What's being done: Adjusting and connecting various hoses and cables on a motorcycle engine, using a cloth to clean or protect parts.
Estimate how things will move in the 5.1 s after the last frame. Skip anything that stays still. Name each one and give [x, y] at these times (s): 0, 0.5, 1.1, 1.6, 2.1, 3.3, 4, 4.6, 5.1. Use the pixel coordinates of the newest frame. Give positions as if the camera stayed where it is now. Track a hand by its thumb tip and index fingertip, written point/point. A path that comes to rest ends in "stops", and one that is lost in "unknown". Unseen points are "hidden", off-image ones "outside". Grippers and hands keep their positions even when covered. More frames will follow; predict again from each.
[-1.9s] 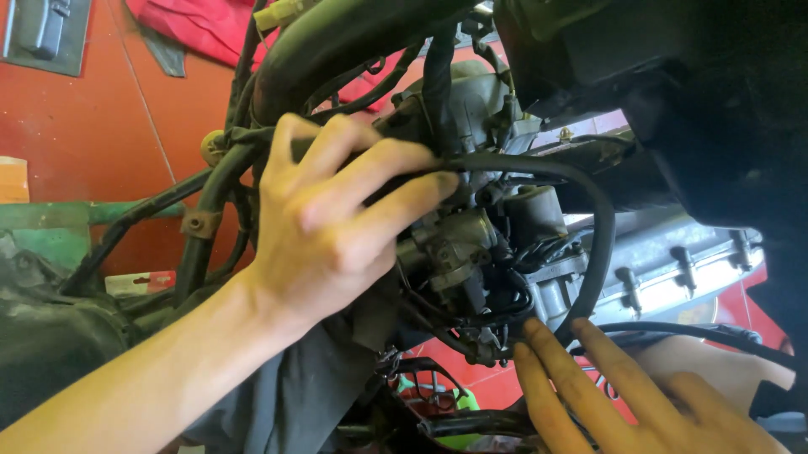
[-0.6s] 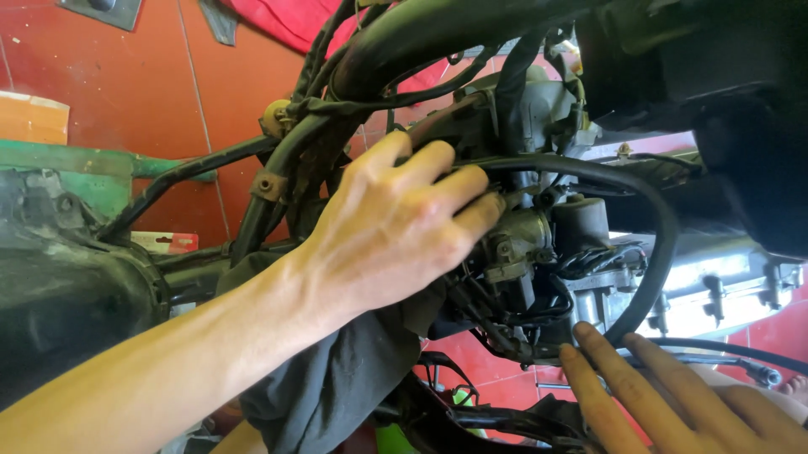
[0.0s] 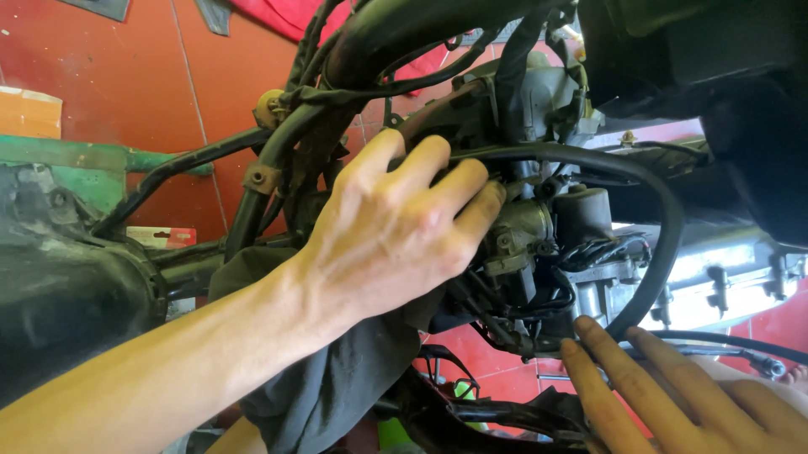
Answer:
dark grey cloth: [343, 356] [345, 358] [350, 360] [347, 363] [345, 362] [342, 377] [347, 378] [350, 388] [351, 376]
left hand: [471, 182]/[480, 175] [475, 184]/[483, 175] [479, 190]/[486, 187] [473, 184]/[482, 181] [472, 187]/[478, 180] [470, 185]/[456, 208] [459, 186]/[457, 186] [468, 222]/[455, 234] [465, 209]/[459, 218]
right hand: [595, 396]/[580, 343] [600, 396]/[582, 346] [608, 393]/[580, 352] [601, 385]/[582, 348] [598, 381]/[576, 348] [595, 417]/[576, 347] [594, 407]/[575, 342] [601, 402]/[575, 351] [603, 407]/[573, 354]

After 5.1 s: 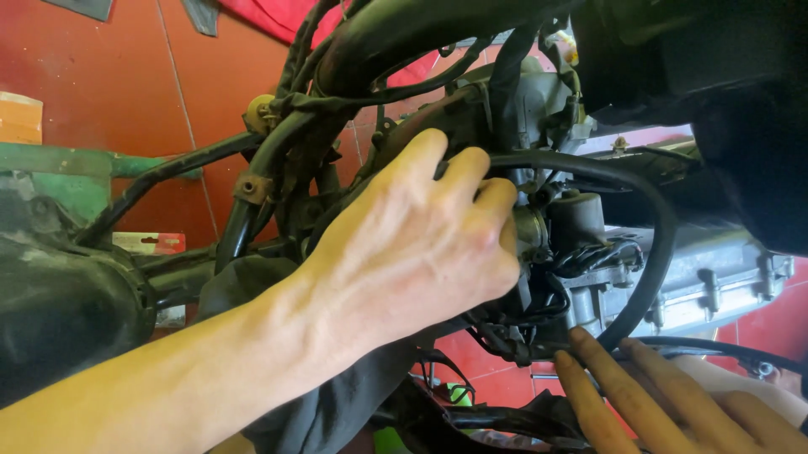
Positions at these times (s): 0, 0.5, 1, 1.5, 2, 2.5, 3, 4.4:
dark grey cloth: [353, 381] [370, 356] [378, 339] [389, 350] [384, 380] [426, 422] [456, 418] [370, 330]
left hand: [467, 213]/[461, 222] [485, 223]/[475, 239] [517, 226]/[502, 237] [537, 216]/[519, 224] [543, 252]/[528, 254] [642, 203]/[652, 193] outside [525, 344]/[530, 336]
right hand: [604, 409]/[574, 356] [588, 421]/[567, 369] [564, 430]/[545, 388] [571, 433]/[555, 388] [555, 437]/[545, 399] [575, 453]/[570, 390] [724, 415]/outside [686, 371]/[602, 242]

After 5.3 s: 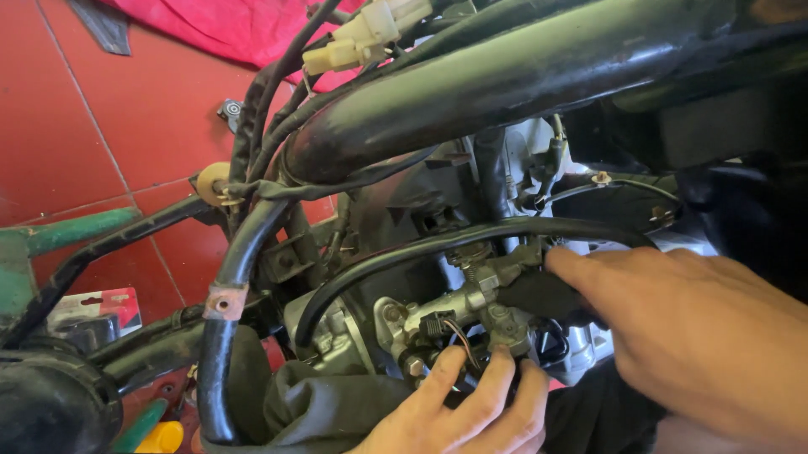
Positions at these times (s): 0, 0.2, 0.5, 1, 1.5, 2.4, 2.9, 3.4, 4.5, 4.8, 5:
dark grey cloth: [372, 401] [377, 401] [381, 400] [380, 397] [382, 391] [379, 390] [378, 396] [387, 396] [384, 402] [387, 399] [391, 397]
left hand: [528, 380]/[536, 373] [524, 380]/[541, 373] [522, 383]/[551, 371] [526, 391]/[544, 379] [530, 396]/[547, 384] [534, 399]/[548, 381] [527, 396]/[543, 387] [533, 408]/[534, 403] [526, 412]/[531, 407] [521, 405]/[532, 400] [527, 406]/[532, 396]
right hand: [643, 316]/[583, 299] [629, 304]/[588, 300] [621, 307]/[575, 286] [643, 346]/[592, 300] [665, 373]/[616, 308] [611, 345]/[605, 310] [645, 360]/[599, 297] [658, 348]/[596, 309] [639, 334]/[602, 290] [633, 331]/[618, 308] [633, 327]/[598, 294]

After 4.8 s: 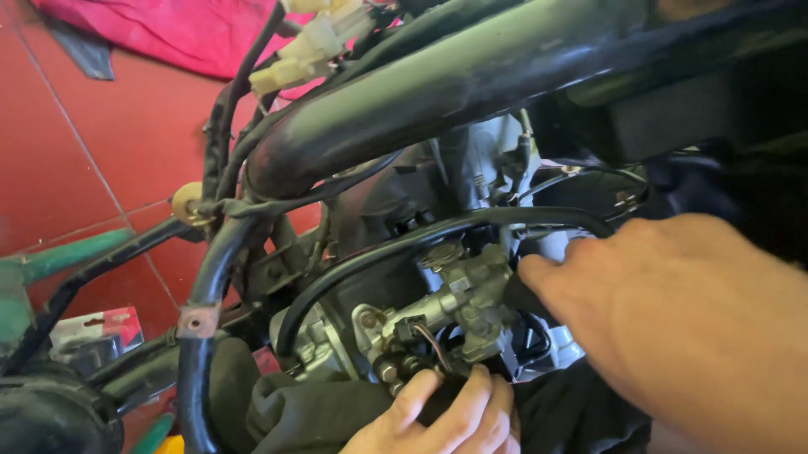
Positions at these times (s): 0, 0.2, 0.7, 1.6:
left hand: [492, 401]/[503, 395] [499, 401]/[505, 390] [501, 399]/[507, 388] [504, 428]/[522, 408]
right hand: [596, 317]/[582, 295] [595, 313]/[560, 284] [596, 305]/[569, 283] [507, 346]/[482, 329]

